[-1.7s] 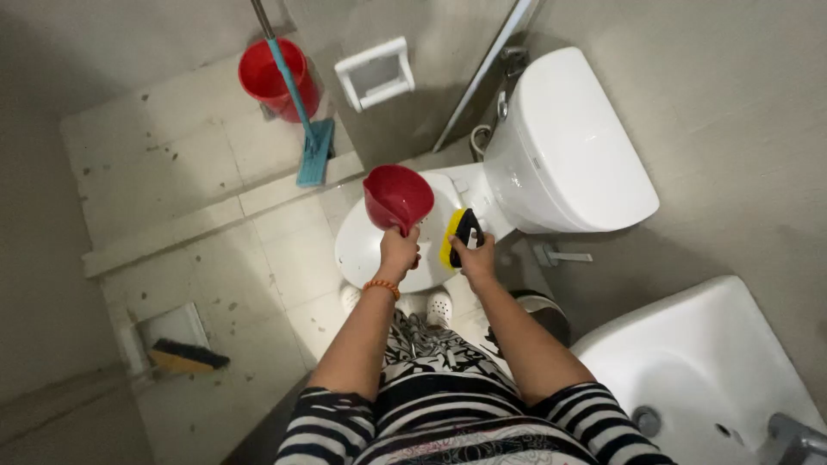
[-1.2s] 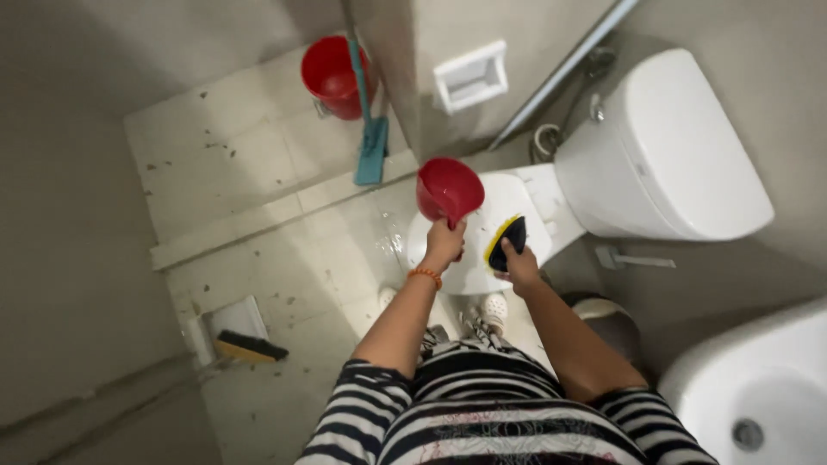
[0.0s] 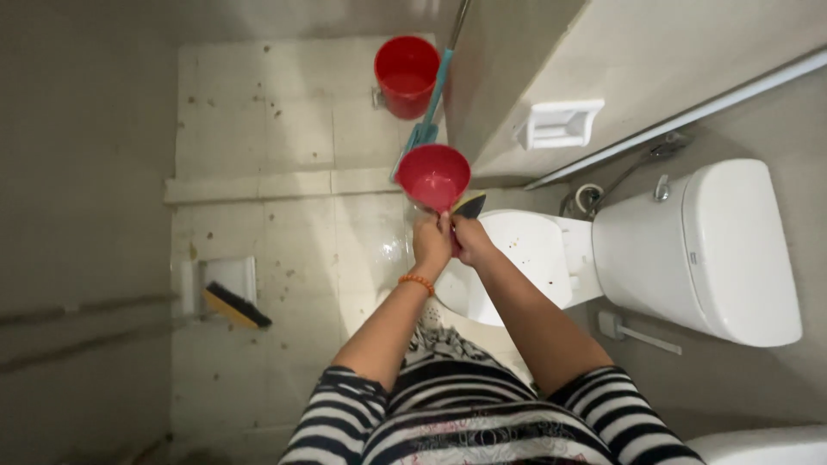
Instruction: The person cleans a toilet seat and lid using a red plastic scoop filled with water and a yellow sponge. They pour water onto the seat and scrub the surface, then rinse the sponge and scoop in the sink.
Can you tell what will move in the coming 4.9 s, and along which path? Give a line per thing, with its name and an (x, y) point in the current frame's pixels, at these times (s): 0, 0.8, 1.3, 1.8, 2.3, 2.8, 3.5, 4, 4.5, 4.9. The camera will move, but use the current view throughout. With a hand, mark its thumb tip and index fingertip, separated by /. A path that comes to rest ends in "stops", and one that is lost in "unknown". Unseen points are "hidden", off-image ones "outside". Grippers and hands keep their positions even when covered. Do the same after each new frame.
red plastic scoop: (433, 178) (415, 149) (394, 131) (403, 137) (403, 140) (410, 140) (416, 142) (423, 150) (403, 131) (410, 135)
black and yellow scrub brush: (469, 211) (446, 187) (420, 176) (428, 183) (425, 187) (426, 185) (423, 195) (432, 204) (426, 188) (431, 176)
left hand: (446, 214)/(444, 222) (420, 189)/(415, 199) (395, 169)/(395, 178) (401, 179)/(395, 188) (401, 183)/(397, 189) (402, 184)/(398, 194) (401, 185)/(400, 185) (411, 195)/(412, 203) (397, 166)/(395, 174) (398, 161)/(392, 161)
right hand: (450, 214)/(442, 220) (429, 193)/(420, 199) (406, 176)/(400, 183) (413, 184)/(407, 189) (411, 185)/(407, 190) (411, 187)/(402, 189) (405, 203)/(407, 203) (417, 214)/(418, 209) (414, 196)/(413, 195) (418, 184)/(419, 185)

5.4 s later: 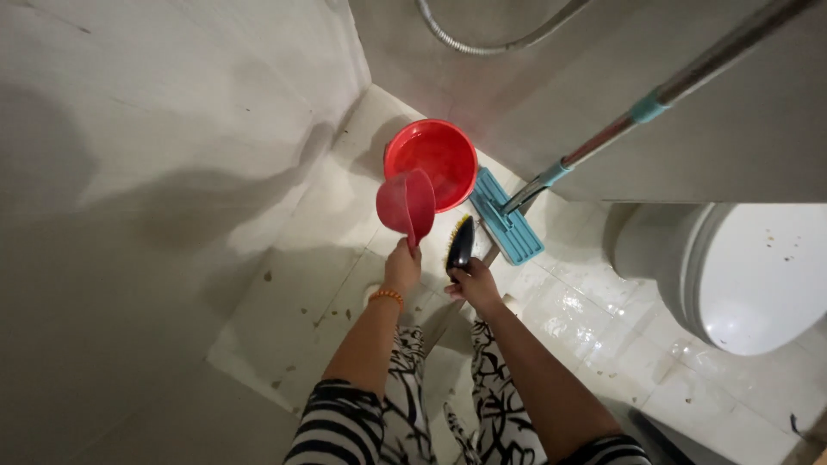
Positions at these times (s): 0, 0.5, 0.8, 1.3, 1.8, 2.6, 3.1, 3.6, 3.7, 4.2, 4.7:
red plastic scoop: (407, 204) (420, 173) (412, 174) (426, 172) (462, 203) outside outside hidden hidden hidden hidden
black and yellow scrub brush: (460, 248) (462, 226) (449, 224) (463, 226) (493, 248) outside outside hidden hidden hidden hidden
left hand: (418, 246)/(413, 242) (421, 217)/(415, 205) (412, 208)/(410, 207) (416, 200)/(412, 219) (446, 248)/(444, 260) outside unknown
right hand: (455, 268)/(455, 266) (456, 245)/(454, 242) (443, 243)/(443, 239) (455, 244)/(454, 239) (478, 251)/(473, 250) (824, 443)/(809, 401) outside unknown

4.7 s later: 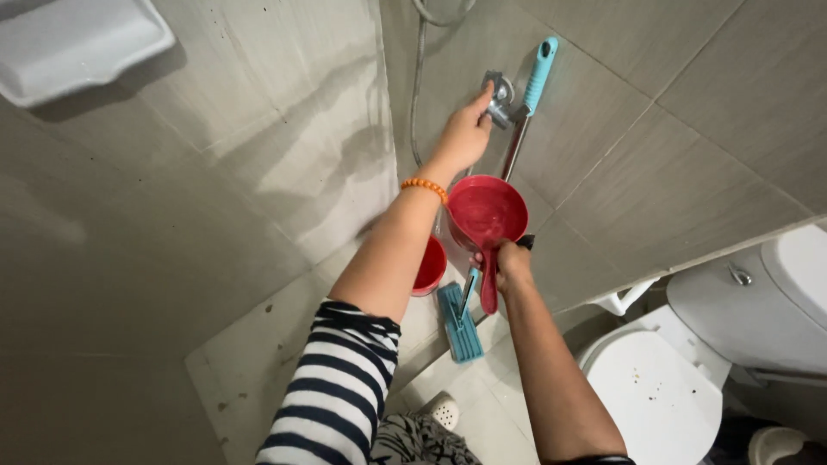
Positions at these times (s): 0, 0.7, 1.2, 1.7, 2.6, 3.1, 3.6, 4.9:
red plastic scoop: (487, 214) (502, 261) (502, 319) (534, 413) outside outside outside outside
black and yellow scrub brush: (525, 244) (537, 298) (524, 368) outside outside outside outside outside
chrome faucet lever: (492, 85) (516, 88) hidden hidden hidden hidden hidden hidden
left hand: (489, 117)/(491, 82) (478, 259)/(459, 242) (483, 348)/(482, 348) (500, 433)/(498, 441) outside outside outside outside
right hand: (498, 242)/(491, 239) (509, 291)/(505, 284) (497, 353)/(514, 360) (514, 444)/(526, 463) outside outside outside outside

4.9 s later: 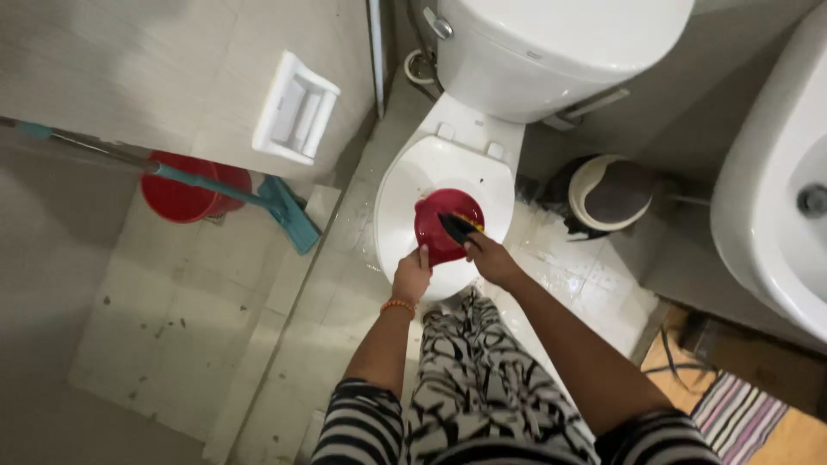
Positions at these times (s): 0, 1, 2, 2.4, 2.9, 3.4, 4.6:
red plastic scoop: (447, 225) (408, 207) (410, 203) (410, 199) (415, 198) (426, 192) (430, 192)
black and yellow scrub brush: (461, 230) (409, 209) (503, 147) (480, 135) (484, 137) (487, 138) (463, 147)
left hand: (426, 245)/(432, 265) (397, 231)/(404, 240) (437, 214)/(426, 196) (437, 214)/(427, 199) (428, 218)/(427, 218) stops
right hand: (467, 245)/(465, 244) (415, 222)/(414, 215) (482, 154)/(494, 154) (475, 135)/(490, 150) (476, 140)/(495, 147) (479, 134)/(496, 133) (456, 145)/(472, 150)

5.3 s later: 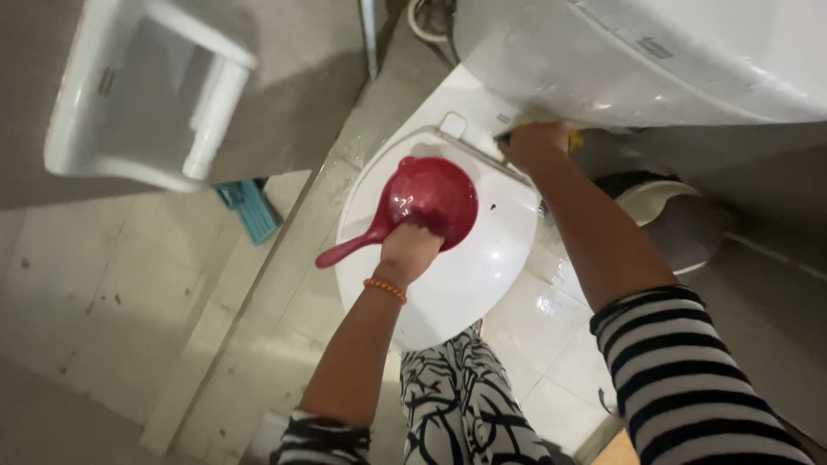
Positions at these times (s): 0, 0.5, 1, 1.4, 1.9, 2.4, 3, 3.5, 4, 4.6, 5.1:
red plastic scoop: (428, 204) (428, 206) (424, 208) (425, 203) (421, 197) (428, 205) (415, 207) (404, 205) (389, 220) (384, 216) (384, 225)
black and yellow scrub brush: (536, 139) (508, 134) (544, 221) (514, 135) (414, 98) (534, 147) (518, 215) (399, 208) (383, 178) (385, 133) (469, 179)
left hand: (426, 249)/(428, 255) (426, 250)/(427, 256) (424, 250)/(425, 255) (423, 247)/(423, 254) (416, 240)/(421, 247) (423, 247)/(425, 253) (392, 224)/(353, 205) (374, 245)/(369, 250) (359, 256)/(357, 263) (353, 256)/(350, 261) (355, 260)/(352, 268)
right hand: (501, 148)/(531, 152) (492, 153)/(510, 166) (548, 211)/(552, 238) (502, 141)/(519, 168) (404, 98)/(429, 121) (528, 153)/(541, 177) (525, 204)/(524, 212) (383, 225)/(396, 221) (400, 174)/(398, 180) (370, 133)/(392, 138) (460, 185)/(483, 186)

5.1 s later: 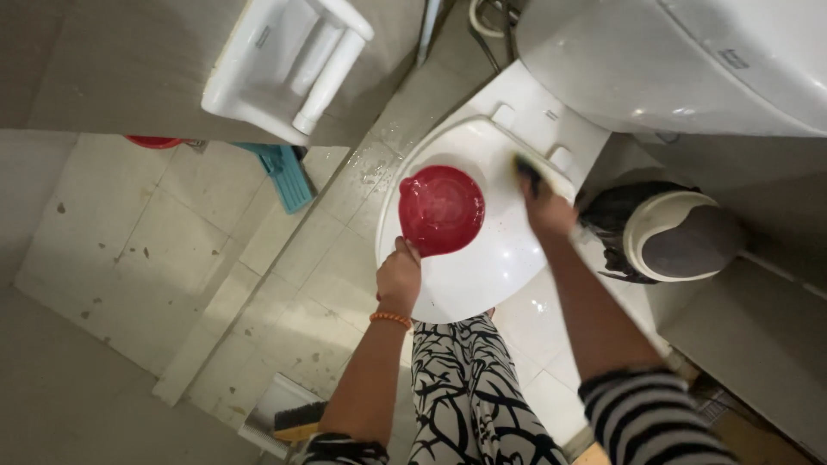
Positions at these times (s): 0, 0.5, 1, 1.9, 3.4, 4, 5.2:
red plastic scoop: (441, 211) (442, 214) (441, 231) (416, 288) (427, 285) (433, 287) (440, 293)
black and yellow scrub brush: (529, 176) (566, 204) (587, 209) (412, 276) (507, 261) (511, 255) (493, 227)
left hand: (411, 242)/(404, 249) (413, 249)/(406, 254) (420, 270)/(417, 280) (406, 326)/(407, 329) (413, 321)/(413, 327) (417, 321)/(418, 330) (426, 318)/(423, 315)
right hand: (521, 181)/(539, 183) (549, 217)/(562, 227) (566, 228)/(584, 230) (406, 286)/(414, 275) (501, 275)/(518, 280) (507, 267)/(518, 279) (491, 236)/(509, 247)

